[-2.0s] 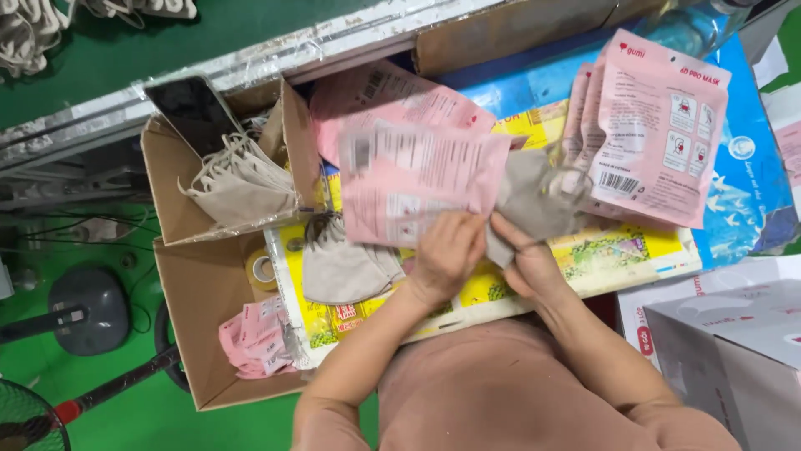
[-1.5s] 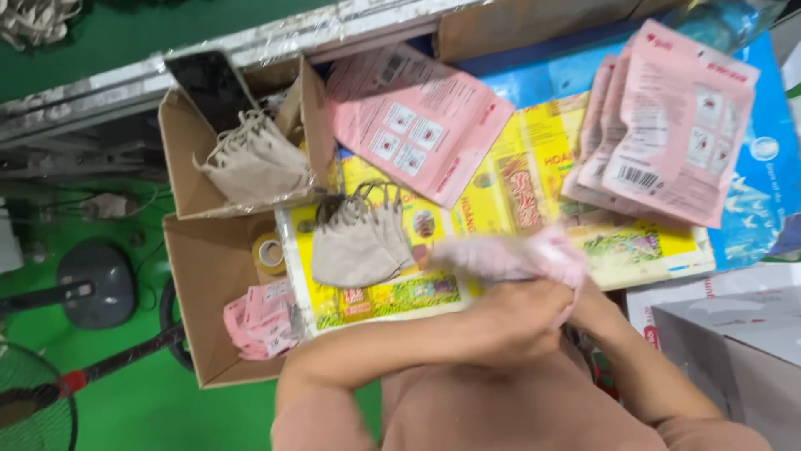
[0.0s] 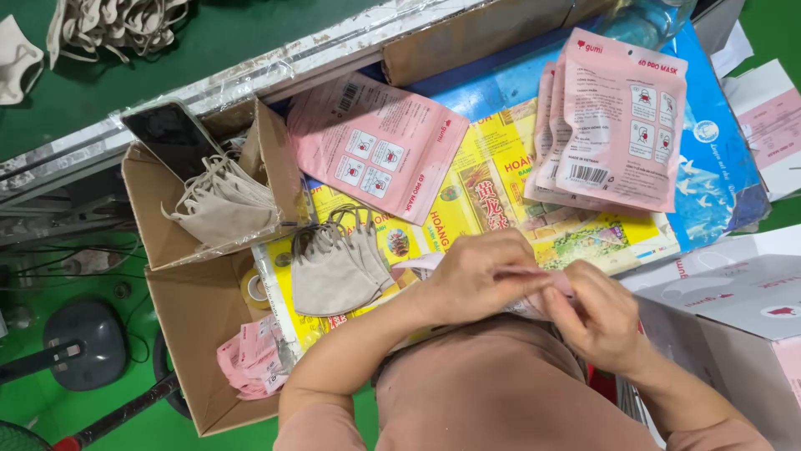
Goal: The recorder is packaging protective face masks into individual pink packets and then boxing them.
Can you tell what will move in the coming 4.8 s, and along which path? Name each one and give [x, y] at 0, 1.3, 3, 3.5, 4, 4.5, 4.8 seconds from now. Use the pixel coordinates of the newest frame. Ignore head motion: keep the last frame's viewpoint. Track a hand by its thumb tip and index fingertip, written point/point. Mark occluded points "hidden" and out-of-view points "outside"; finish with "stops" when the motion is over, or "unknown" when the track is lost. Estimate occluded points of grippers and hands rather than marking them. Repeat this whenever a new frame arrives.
pink mask packet: [519, 283] outside hidden hidden hidden hidden hidden
stack of filled pink packets: [613, 121] [606, 126] hidden outside hidden hidden hidden
bunch of grey face masks: [123, 25] [123, 25] [123, 25] [123, 25] [123, 25] outside [537, 242]
left hand: [544, 286]/[534, 277] [605, 124]/[546, 88] [762, 415]/outside [701, 320]/[717, 278] [386, 24]/outside outside [504, 263]/[542, 203]
right hand: [550, 296]/[552, 287] [790, 412]/outside unknown

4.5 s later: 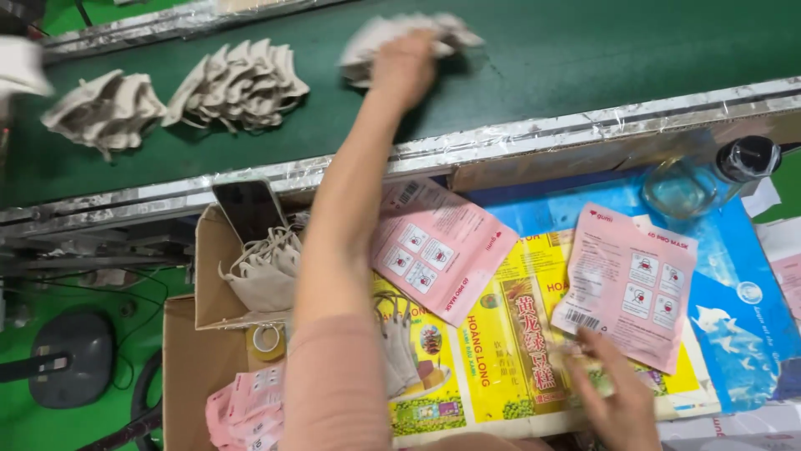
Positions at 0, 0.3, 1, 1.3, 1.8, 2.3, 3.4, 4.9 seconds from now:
bunch of grey face masks: [407, 44] [558, 336] [523, 335] [516, 341] [521, 343] [605, 353] [505, 335] [562, 320]
pink mask packet: [441, 248] [441, 248] [441, 248] [441, 248] [441, 248] [441, 248] [422, 209] [475, 278]
left hand: [438, 67]/[439, 45] [526, 346]/[568, 297] [480, 384]/[486, 305] [489, 353]/[491, 307] [491, 358]/[488, 316] [484, 375]/[509, 329] [459, 257]/[458, 256] [523, 336]/[516, 317]
right hand: [575, 368]/[595, 330] [547, 340]/[558, 263] [529, 358]/[539, 301] [520, 346]/[520, 307] [533, 362]/[538, 309] [564, 367]/[562, 329] [513, 342]/[517, 306] [538, 341]/[556, 291]

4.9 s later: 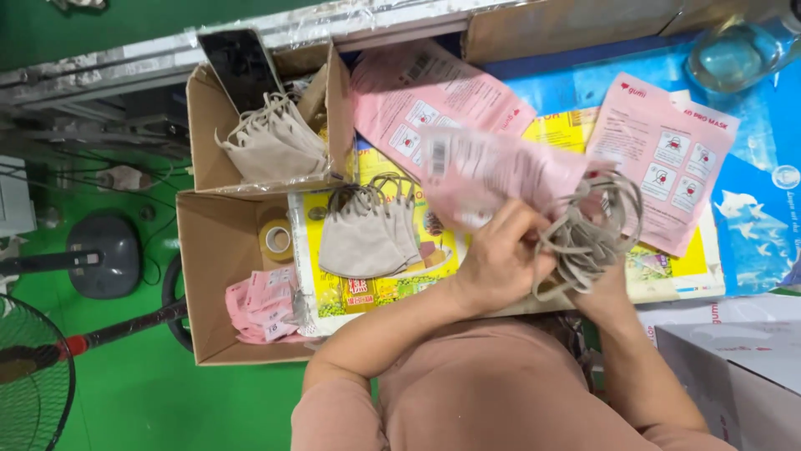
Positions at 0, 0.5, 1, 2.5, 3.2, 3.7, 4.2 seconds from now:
pink mask packet: [501, 178] [551, 243] [603, 271] [589, 274] [667, 171] [663, 135] [663, 135]
bunch of grey face masks: hidden hidden hidden outside outside [577, 190] [661, 284]
left hand: [546, 245]/[543, 223] [587, 306]/[597, 263] [595, 274]/[602, 253] [587, 237]/[573, 224] outside [532, 217]/[581, 170] [415, 223]/[478, 195]
right hand: [559, 255]/[589, 203] [579, 272]/[586, 236] [631, 278]/[641, 244] [633, 299]/[640, 278] [701, 185]/[795, 162] [555, 216]/[584, 142] [558, 286]/[559, 237]

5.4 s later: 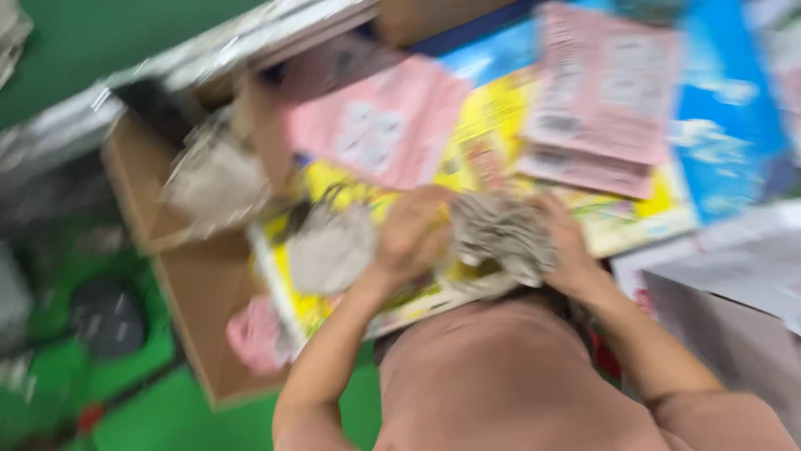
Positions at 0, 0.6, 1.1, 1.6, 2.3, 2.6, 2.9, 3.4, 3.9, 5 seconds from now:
stack of filled pink packets: hidden outside outside outside outside outside outside outside [800, 384] hidden
bunch of grey face masks: [501, 238] [497, 251] [481, 170] [504, 255] hidden hidden hidden hidden hidden hidden
pink mask packet: [376, 119] [388, 124] [386, 139] [451, 179] [524, 301] [564, 313] [598, 322] [745, 348] outside outside
white cardboard mask box: [726, 313] [726, 313] [726, 313] [726, 313] [726, 313] [726, 313] [726, 313] [726, 313] [726, 313] [746, 361]
left hand: [443, 228]/[447, 208] [417, 161]/[414, 166] [406, 173]/[401, 173] [484, 230]/[465, 203] [527, 290]/[530, 253] [533, 301]/[541, 287] [539, 294]/[546, 278] [575, 192]/[560, 176] [657, 176]/[677, 124] [768, 366]/outside
right hand: [502, 255]/[502, 215] [506, 246]/[504, 212] [474, 191]/[477, 158] [496, 227]/[492, 203] [543, 291]/[542, 263] [556, 300]/[557, 288] [573, 316]/[581, 319] [703, 373]/[740, 350] [774, 420]/outside [778, 394]/[783, 373]

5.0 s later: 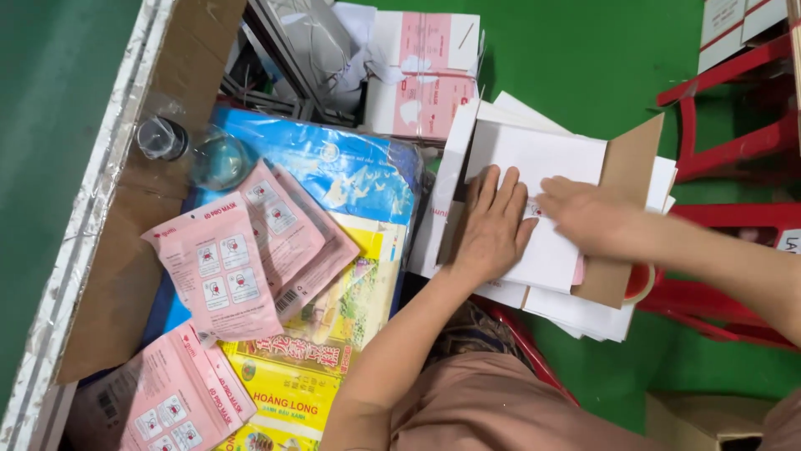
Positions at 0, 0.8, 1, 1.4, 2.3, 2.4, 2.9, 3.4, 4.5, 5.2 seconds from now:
white cardboard mask box: [551, 207] [519, 228] [524, 206] [551, 198] [540, 206] [540, 206] [540, 206] [534, 222] [571, 24] hidden
orange tape dispenser: [641, 281] [641, 281] [624, 239] [634, 255] [582, 212] [583, 221] [605, 240] [587, 247] [726, 277] [769, 273]
white cardboard mask box: [563, 304] [563, 304] [563, 304] [563, 304] [563, 304] [563, 304] [563, 304] [563, 304] [563, 304] [584, 203]
left hand: [535, 221]/[522, 185] [523, 172]/[490, 112] [553, 169]/[517, 110] [532, 147]/[491, 139] [507, 135]/[506, 162] [517, 151]/[518, 179] [465, 97]/[463, 114] [491, 154]/[469, 151] [471, 75]/[483, 75] [537, 149]/[516, 121]
right hand: [572, 214]/[562, 198] [533, 234]/[549, 190] [596, 234]/[634, 210] [598, 270]/[643, 252] [615, 240]/[614, 218] [613, 242]/[612, 219] [630, 275]/[639, 221] [604, 268]/[611, 226] [729, 279]/[744, 266] [741, 285]/[776, 275]

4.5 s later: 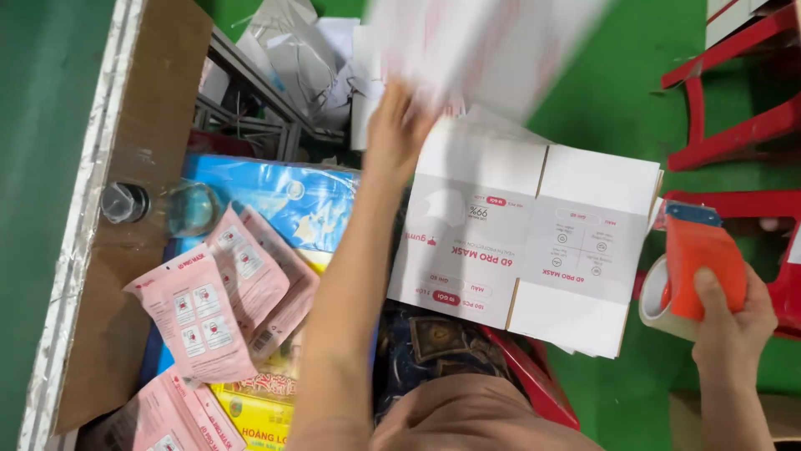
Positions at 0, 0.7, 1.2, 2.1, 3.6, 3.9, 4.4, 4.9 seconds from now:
orange tape dispenser: [695, 269] [736, 262] [575, 214] [589, 197] [652, 184] [553, 215] [563, 222] [535, 221]
white cardboard mask box: [526, 238] [545, 158] hidden [467, 228] [466, 228] [435, 267] [457, 274] [457, 274]
left hand: [411, 102]/[428, 97] [483, 167]/[458, 142] [460, 148]/[458, 127] [441, 175]/[435, 162] [440, 166]/[406, 155] [430, 150]/[403, 129] [455, 146]/[465, 162] [444, 180]/[457, 187]
right hand: [695, 273]/[711, 256] [707, 278]/[742, 264] [569, 192]/[581, 156] [542, 276]/[517, 218] [648, 237]/[643, 189] [614, 248]/[600, 206] [631, 266]/[623, 202] [600, 259]/[589, 198]

